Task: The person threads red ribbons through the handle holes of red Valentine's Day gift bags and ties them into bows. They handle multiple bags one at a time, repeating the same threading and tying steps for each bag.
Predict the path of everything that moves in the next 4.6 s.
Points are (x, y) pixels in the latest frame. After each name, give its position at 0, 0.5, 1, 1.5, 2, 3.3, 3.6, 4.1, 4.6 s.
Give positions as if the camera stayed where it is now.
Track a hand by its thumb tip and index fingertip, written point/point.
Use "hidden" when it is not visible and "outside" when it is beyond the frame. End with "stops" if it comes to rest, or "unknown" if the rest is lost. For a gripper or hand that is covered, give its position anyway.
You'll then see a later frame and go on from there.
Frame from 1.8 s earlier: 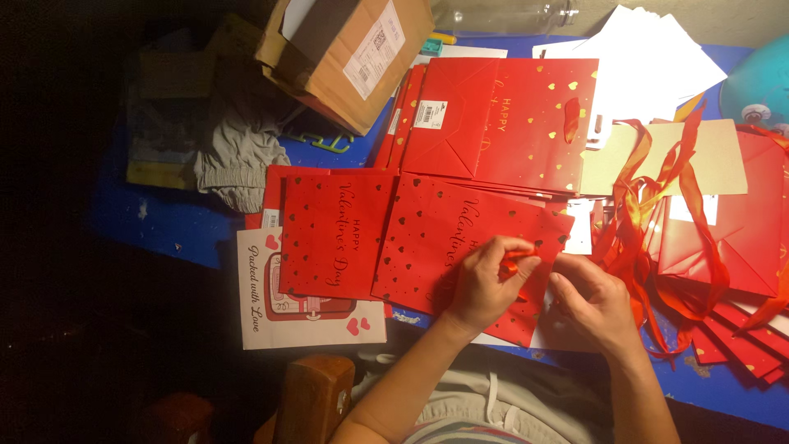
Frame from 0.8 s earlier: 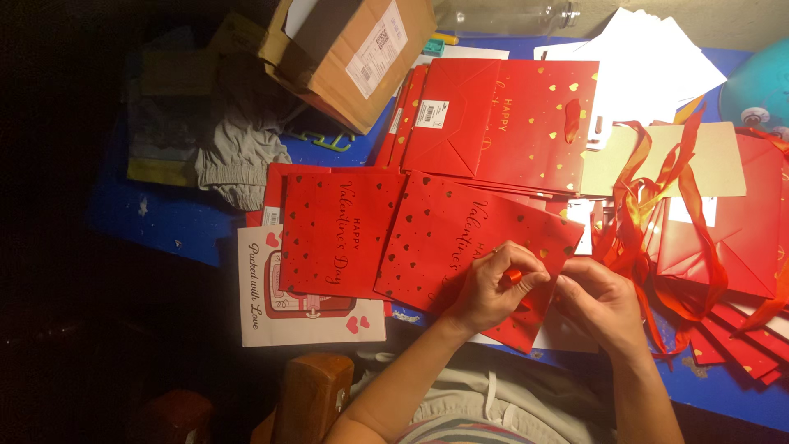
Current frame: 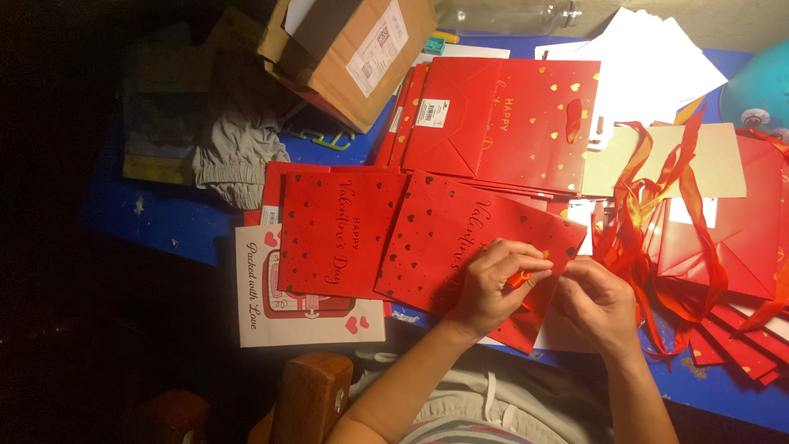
red Valentine's Day gift bag: (477, 258) (478, 258) (474, 257) (474, 256) (506, 248) (496, 227) (492, 228) stops
red satin ribbon: (518, 280) (515, 277) (510, 279) (506, 281) (456, 242) (460, 234) (460, 236) (467, 241) (470, 243)
left hand: (549, 273)/(547, 262) (546, 270)/(545, 263) (541, 265)/(541, 262) (519, 251)/(522, 248) (545, 280)/(546, 262) (554, 283)/(541, 279) (567, 292)/(533, 280) (547, 279)/(532, 278) (547, 277)/(534, 278)
right hand: (564, 280)/(559, 275) (566, 275)/(561, 270) (557, 275)/(558, 269) (564, 272)/(554, 268) (595, 263)/(593, 260) (562, 289)/(554, 266) (560, 294)/(552, 271) (557, 282)/(556, 273) (596, 271)/(599, 265)

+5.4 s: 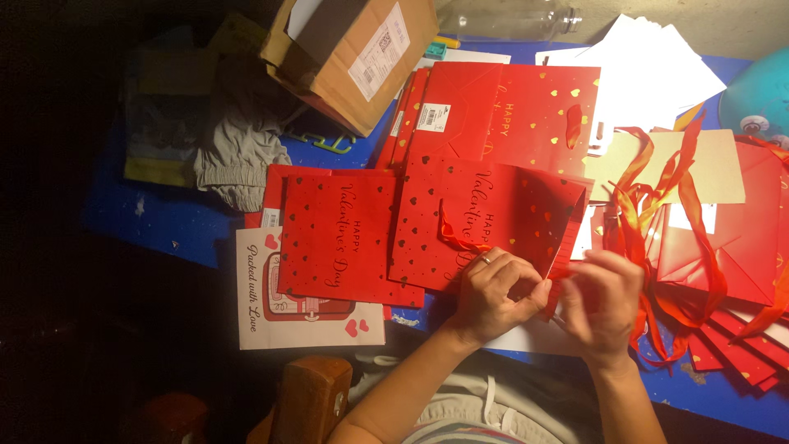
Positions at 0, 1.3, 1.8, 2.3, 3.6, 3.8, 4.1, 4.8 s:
red satin ribbon: (469, 245) (566, 277) (578, 282) (561, 291) (609, 285) (600, 283) (591, 283) (562, 302)
left hand: (545, 280)/(531, 280) (543, 276)/(531, 278) (542, 275)/(529, 280) (545, 279)/(534, 280) (544, 276)/(546, 267) (543, 279)/(540, 269) stops
right hand: (564, 275)/(576, 268) (561, 277)/(567, 261) (566, 268)/(577, 260) (545, 292)/(550, 272) (611, 270)/(620, 274) (591, 266)/(606, 255) (560, 280)/(561, 256) (550, 291)/(550, 271)

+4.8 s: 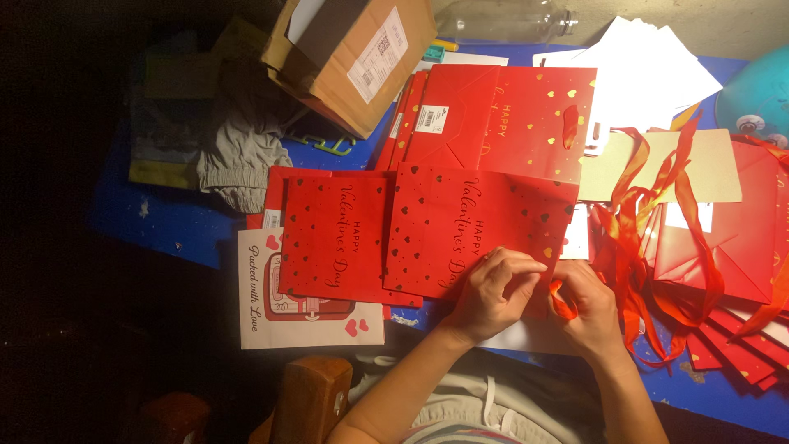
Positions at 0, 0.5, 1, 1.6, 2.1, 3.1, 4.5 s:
red Valentine's Day gift bag: (475, 241) (475, 240) (475, 239) (477, 238) (474, 237) (501, 245) (372, 247)
red satin ribbon: (562, 302) (563, 301) (560, 302) (566, 307) (662, 298) hidden hidden
left hand: (534, 275)/(537, 266) (541, 278)/(530, 269) (539, 278)/(536, 272) (553, 289)/(539, 268) (532, 271)/(530, 245) (544, 299)/(542, 284) (549, 281)/(557, 281)
right hand: (551, 292)/(550, 272) (552, 293)/(552, 274) (550, 288)/(552, 274) (550, 294)/(553, 270) (661, 258)/(654, 248) (584, 272)/(594, 238) (568, 188)/(589, 160)

